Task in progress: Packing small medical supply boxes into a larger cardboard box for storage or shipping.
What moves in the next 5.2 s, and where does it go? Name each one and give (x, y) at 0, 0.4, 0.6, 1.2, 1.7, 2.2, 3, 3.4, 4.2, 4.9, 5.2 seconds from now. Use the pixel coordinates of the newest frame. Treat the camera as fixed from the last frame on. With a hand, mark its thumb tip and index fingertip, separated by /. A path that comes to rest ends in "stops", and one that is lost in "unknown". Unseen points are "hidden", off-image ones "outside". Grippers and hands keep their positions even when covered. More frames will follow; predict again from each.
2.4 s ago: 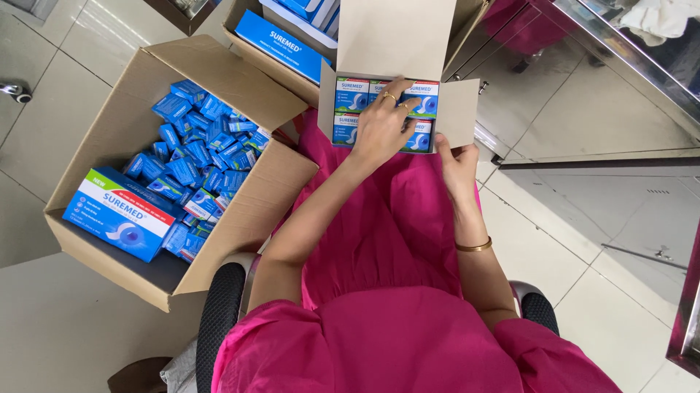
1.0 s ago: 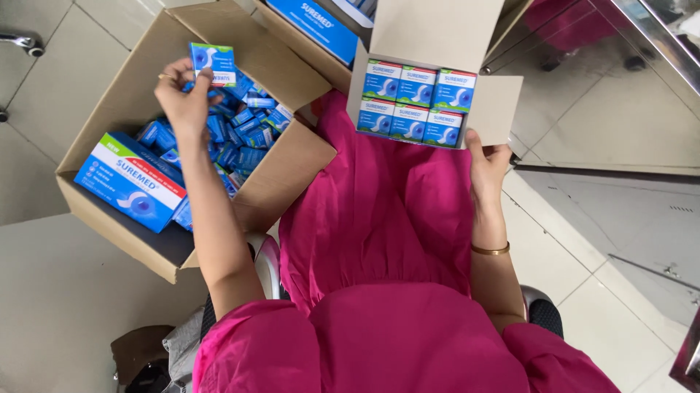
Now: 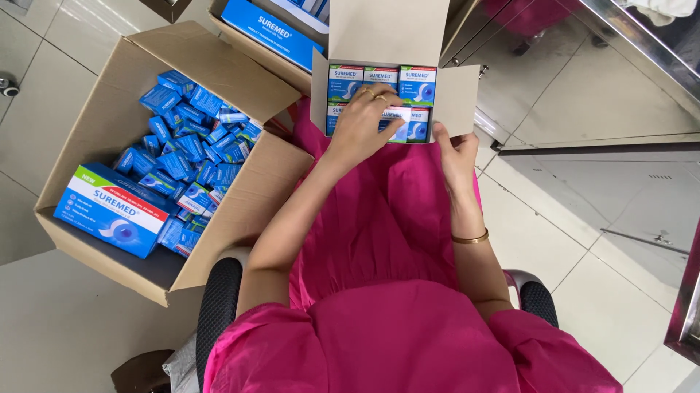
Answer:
small blue Suremed box: (393, 123) (396, 125) (406, 124) (409, 131) stops
small blue Suremed box: hidden hidden hidden hidden hidden (201, 116) (359, 125) (369, 94) (375, 90) (375, 92) (348, 104)
left hand: (399, 120)/(396, 104) (386, 120)/(380, 107) (391, 120)/(384, 104) (257, 106)/(254, 98) (236, 158)/(222, 145) (180, 120)/(170, 96) (344, 128)/(327, 93) (316, 122)/(299, 100) (299, 120)/(281, 97) stops
right hand: (437, 125)/(437, 122) (436, 124)/(434, 122) (436, 124)/(435, 122) (438, 123)/(438, 117) (444, 123)/(446, 114) (437, 134)/(462, 113) (353, 153)/(342, 108) (364, 120)/(363, 78) (350, 130)/(342, 109) (355, 118)/(365, 88) (342, 127)/(347, 93)

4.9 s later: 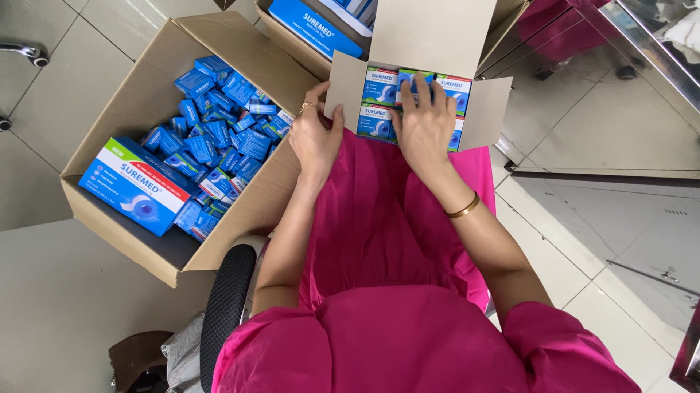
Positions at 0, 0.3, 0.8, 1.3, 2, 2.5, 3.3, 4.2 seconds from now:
small blue Suremed box: (415, 90) (387, 97) (400, 94) (405, 100) (412, 88) stops
small blue Suremed box: hidden hidden hidden hidden hidden hidden (250, 99) (388, 119)
left hand: (338, 108)/(324, 83) (338, 108)/(324, 83) (337, 107)/(322, 82) (337, 109)/(323, 84) (334, 110)/(319, 86) (248, 110)/(231, 100) (253, 127)/(242, 111) (352, 113)/(339, 90)
right hand: (392, 113)/(407, 83) (380, 120)/(391, 86) (376, 117)/(373, 92) (406, 122)/(391, 79) (395, 113)/(390, 83) (394, 116)/(398, 81) (394, 125)/(394, 104) (406, 108)/(398, 97)

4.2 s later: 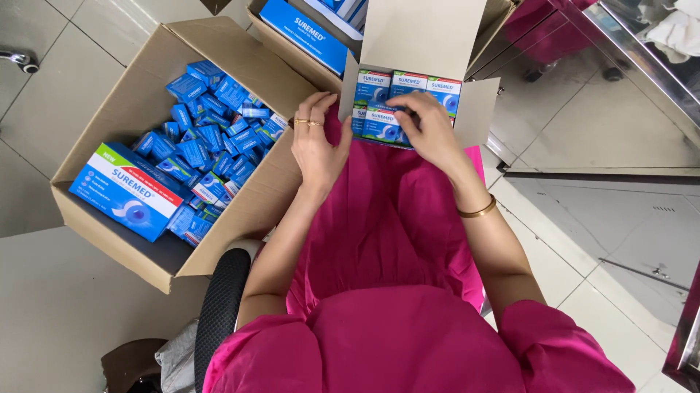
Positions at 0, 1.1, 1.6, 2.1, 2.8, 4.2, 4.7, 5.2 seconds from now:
large blue Suremed carton: (406, 105) (405, 107) (400, 104) (393, 100) (401, 100) (403, 103) (394, 103) (390, 99)
small blue Suremed box: (382, 124) (399, 127) stops
small blue Suremed box: hidden hidden hidden hidden (231, 103) (372, 89) stops
left hand: (346, 118)/(333, 96) (325, 114)/(317, 100) (255, 93)/(246, 85) (262, 126)/(248, 114) (240, 108)/(225, 109) (320, 121)/(316, 110) (217, 111)/(205, 105) (201, 168)/(187, 137)
right hand: (399, 113)/(392, 102) (383, 137)/(381, 126) (385, 135)/(381, 119) (389, 134)/(386, 117) (385, 136)/(386, 115) (371, 112)/(371, 66) (371, 111)/(375, 76) (387, 107)/(391, 87)

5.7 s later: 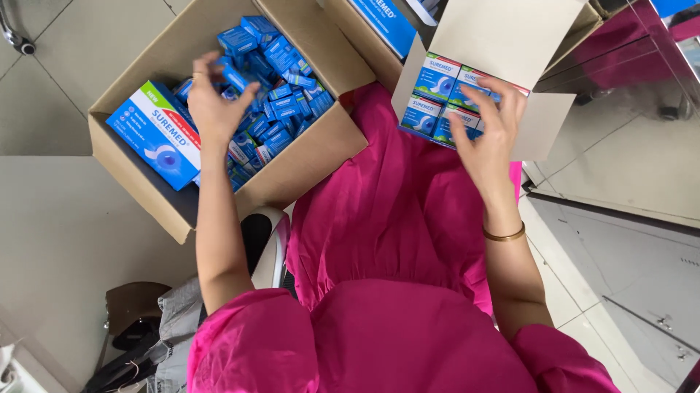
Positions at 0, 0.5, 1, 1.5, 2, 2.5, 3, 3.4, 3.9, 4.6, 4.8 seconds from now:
large blue Suremed carton: (465, 98) (472, 109) (472, 109) (472, 109) (473, 111) (479, 107) stops
small blue Suremed box: (234, 76) (388, 138) (433, 125) (423, 119) (421, 121) hidden hidden hidden hidden hidden hidden
left hand: (259, 95)/(226, 64) (371, 134)/(376, 85) (435, 155)/(414, 122) (379, 122)/(367, 104) (412, 123)/(395, 100) (417, 111)/(424, 100) (397, 118)/(388, 112) (446, 135)/(441, 152) (434, 146)/(435, 156) (436, 144)/(437, 157) (433, 142)/(431, 155)
right hand: (452, 116)/(463, 93) (389, 173)/(405, 121) (423, 146)/(438, 100) (420, 139)/(430, 105) (485, 127)/(501, 107) (520, 108)/(553, 81) (519, 119)/(525, 104) (507, 146)/(512, 120) (508, 167)/(506, 128) (475, 164)/(481, 142) (475, 165)/(479, 144)

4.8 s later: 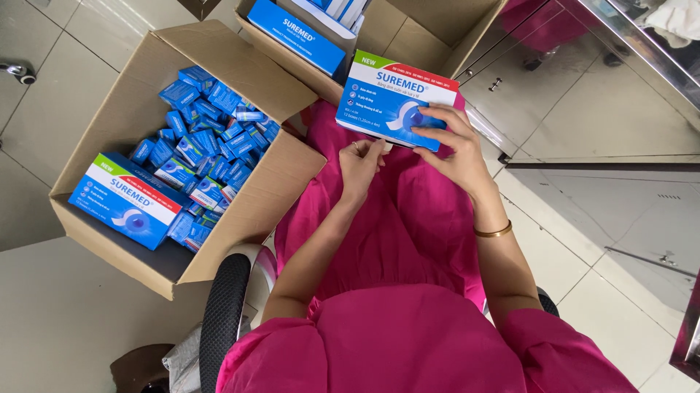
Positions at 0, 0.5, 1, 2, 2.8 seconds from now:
left hand: (380, 140)/(382, 153) (337, 116)/(329, 134) (374, 137)/(367, 128) (379, 142)/(370, 142) (379, 139)/(358, 133)
right hand: (417, 153)/(413, 133) (417, 154)/(414, 137) (404, 160)/(404, 123) (393, 162)/(393, 112) (391, 159)/(393, 111)

